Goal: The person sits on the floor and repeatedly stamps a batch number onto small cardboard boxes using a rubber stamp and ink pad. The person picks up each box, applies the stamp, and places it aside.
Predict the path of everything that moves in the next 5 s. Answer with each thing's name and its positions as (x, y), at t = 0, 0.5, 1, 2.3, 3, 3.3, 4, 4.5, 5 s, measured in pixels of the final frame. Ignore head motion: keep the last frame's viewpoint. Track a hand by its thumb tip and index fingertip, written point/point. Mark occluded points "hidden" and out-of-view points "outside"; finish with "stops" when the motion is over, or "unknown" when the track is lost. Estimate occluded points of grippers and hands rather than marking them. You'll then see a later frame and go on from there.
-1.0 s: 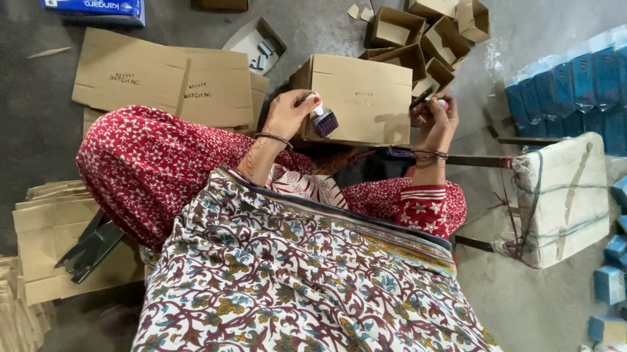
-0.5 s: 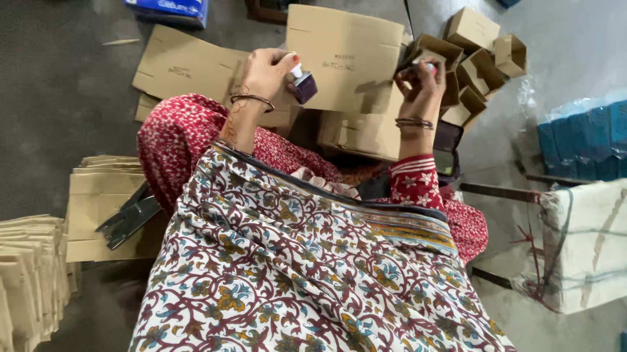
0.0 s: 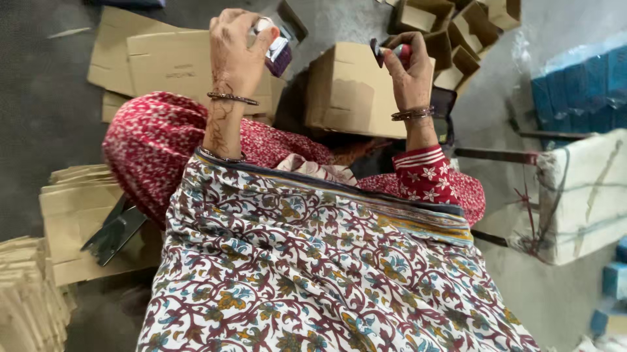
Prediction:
white-handled rubber stamp: (274, 49) (331, 72) (353, 65) (337, 111) (340, 100) (264, 61) (324, 70) (333, 72) (379, 75)
red-handled rubber stamp: (389, 53) (372, 100) (372, 94) (424, 98) (458, 91) (391, 33) (380, 96) (365, 102) (437, 95)
flat brown cardboard box blank: (375, 90) (375, 90) (375, 90) (375, 90) (379, 85) (303, 36) (139, 71) stops
left hand: (273, 29)/(259, 18) (334, 66)/(325, 50) (362, 59)/(353, 38) (334, 90)/(330, 84) (338, 83)/(332, 73) (255, 35)/(246, 30) (325, 61)/(317, 48) (336, 69)/(327, 54) (383, 78)/(386, 56)
right hand: (383, 50)/(391, 45) (374, 101)/(379, 94) (377, 91)/(383, 84) (424, 94)/(430, 90) (464, 87)/(467, 86) (390, 23)/(396, 21) (380, 95)/(387, 88) (368, 101)/(374, 96) (436, 93)/(446, 91)

